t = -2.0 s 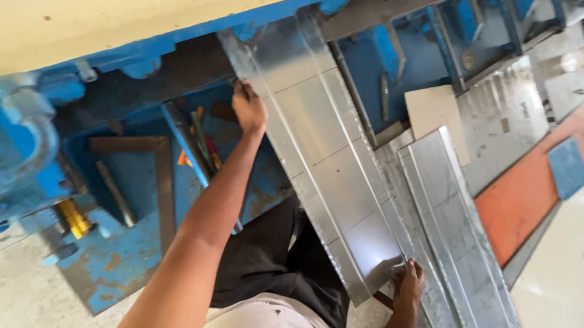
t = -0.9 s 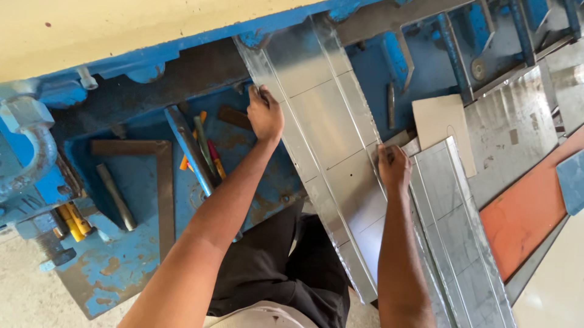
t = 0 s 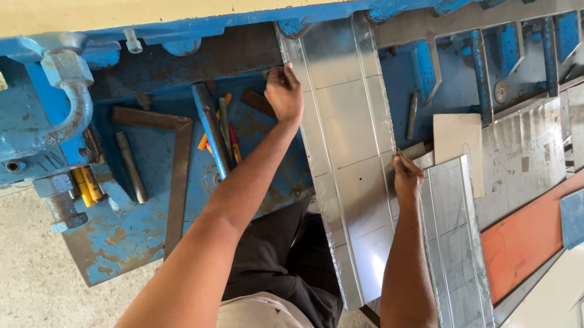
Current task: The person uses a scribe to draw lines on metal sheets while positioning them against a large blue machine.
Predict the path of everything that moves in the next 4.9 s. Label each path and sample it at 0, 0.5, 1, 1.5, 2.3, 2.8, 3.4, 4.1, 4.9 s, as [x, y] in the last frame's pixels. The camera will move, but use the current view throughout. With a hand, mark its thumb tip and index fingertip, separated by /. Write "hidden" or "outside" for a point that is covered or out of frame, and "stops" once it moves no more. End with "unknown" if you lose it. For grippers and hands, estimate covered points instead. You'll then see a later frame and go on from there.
left hand: [287, 64]/[291, 74] [286, 66]/[290, 67] [286, 64]/[288, 75] [286, 64]/[288, 75] [284, 62]/[285, 72] [287, 61]/[289, 68] [294, 63]/[291, 69] [301, 111]/[296, 117] [312, 166]/[309, 168]
right hand: [395, 157]/[398, 150] [395, 156]/[397, 151] [394, 157]/[396, 151] [394, 157]/[396, 151] [394, 156]/[396, 151] [397, 154]/[399, 150] [397, 155]/[400, 151] [395, 159]/[398, 153] [402, 194]/[409, 188]

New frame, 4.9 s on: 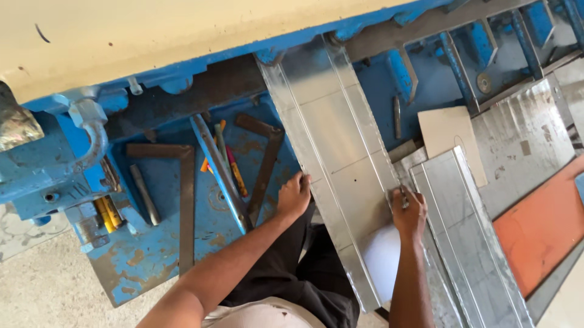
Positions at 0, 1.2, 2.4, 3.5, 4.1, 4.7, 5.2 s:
ribbed galvanized metal sheet: [338, 166] [313, 145] [317, 145] [312, 147] stops
left hand: [307, 178]/[306, 181] [259, 110]/[260, 110] [253, 101]/[253, 99] [252, 105]/[250, 101] [251, 102]/[256, 107] stops
right hand: [397, 192]/[403, 185] [357, 127]/[362, 129] [360, 125]/[363, 127] [357, 129]/[362, 131] stops

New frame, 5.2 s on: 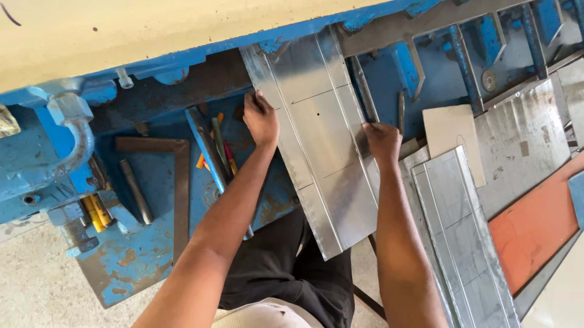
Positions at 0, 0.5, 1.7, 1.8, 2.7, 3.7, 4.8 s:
ribbed galvanized metal sheet: [318, 139] [319, 134] [313, 107] stops
left hand: [259, 92]/[261, 97] [295, 167]/[294, 172] [262, 87]/[265, 92] [261, 87]/[264, 93] [261, 90]/[265, 93] [259, 86]/[261, 90] [260, 88]/[264, 93]
right hand: [364, 125]/[368, 125] [366, 128]/[373, 126] [361, 154]/[372, 120] [362, 155]/[371, 119] [363, 156]/[373, 120] [361, 151]/[370, 117] [360, 156]/[370, 120]

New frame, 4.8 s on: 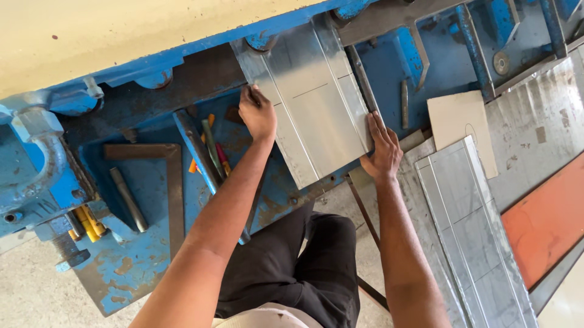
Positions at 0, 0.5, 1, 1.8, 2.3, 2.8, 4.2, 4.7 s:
ribbed galvanized metal sheet: [307, 100] [309, 99] [305, 99] [296, 66] [296, 63] [294, 69] [296, 61] [298, 60]
left hand: [254, 85]/[259, 91] [253, 87]/[258, 92] [283, 147]/[279, 145] [251, 77]/[260, 87] [255, 82]/[262, 85] [253, 80]/[258, 91] [252, 78]/[259, 88] [256, 77]/[263, 86]
right hand: [361, 150]/[371, 113] [365, 153]/[375, 112] [364, 150]/[375, 115] [330, 88]/[349, 56] [333, 81]/[348, 53] [331, 85]/[347, 57] [334, 79]/[348, 50] [334, 80]/[350, 51]

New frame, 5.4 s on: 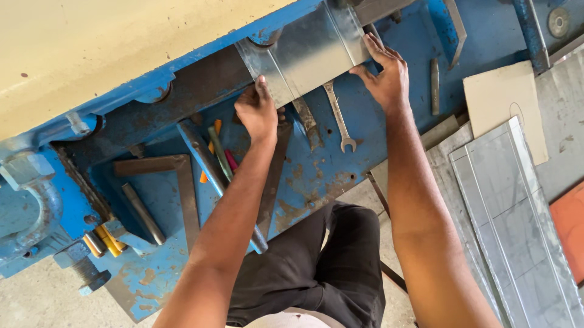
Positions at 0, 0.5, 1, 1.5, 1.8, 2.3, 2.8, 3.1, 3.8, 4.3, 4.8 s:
long ribbed galvanized metal sheet: [515, 228] [515, 228] [515, 228] [515, 228] [515, 228] [515, 228] [515, 228] [515, 228] [582, 313] [570, 317] [495, 304]
left hand: [261, 77]/[269, 90] [253, 77]/[272, 85] [258, 81]/[278, 88] [335, 75]/[336, 50] [331, 54]/[322, 16] [325, 157]/[323, 140] [307, 242]/[314, 233] [334, 248]/[342, 239] [450, 146]/[442, 126] [442, 132]/[428, 128] [371, 116]/[355, 109]
right hand: [347, 71]/[366, 35] [323, 91]/[332, 75] [324, 97]/[342, 104] [378, 254]/[375, 254] [382, 269]/[380, 268] [401, 270]/[397, 267] [400, 273]/[396, 271] [424, 266]/[431, 265] [460, 238]/[477, 237] [455, 243]/[481, 243] [400, 247]/[412, 246]

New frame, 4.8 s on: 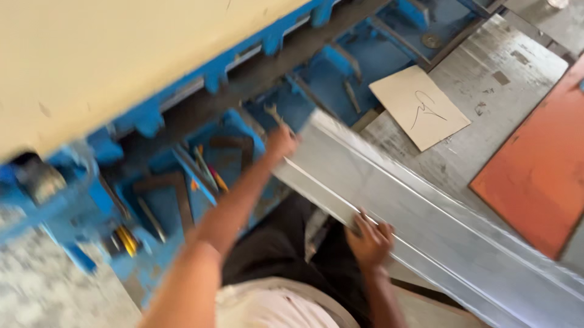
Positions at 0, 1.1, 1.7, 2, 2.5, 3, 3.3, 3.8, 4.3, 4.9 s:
long ribbed galvanized metal sheet: [433, 232] [330, 176] [305, 166] [307, 167] [310, 169] [306, 170] [306, 171] [307, 175] [308, 178] [320, 181]
left hand: [305, 137]/[294, 137] [254, 155]/[239, 154] [224, 122]/[223, 125] [219, 116]/[226, 125] [216, 117]/[223, 127] [216, 117]/[224, 124] [216, 118]/[222, 120] [213, 120]/[221, 127] [211, 122]/[221, 130] [212, 123]/[221, 135]
right hand: [353, 222]/[357, 214] [350, 157]/[364, 147] [345, 162]/[359, 147] [346, 158]/[358, 144] [345, 156]/[354, 141] [341, 153]/[349, 141] [342, 153]/[349, 140] [343, 156]/[349, 144] [343, 154]/[347, 143] [403, 198]/[413, 201]

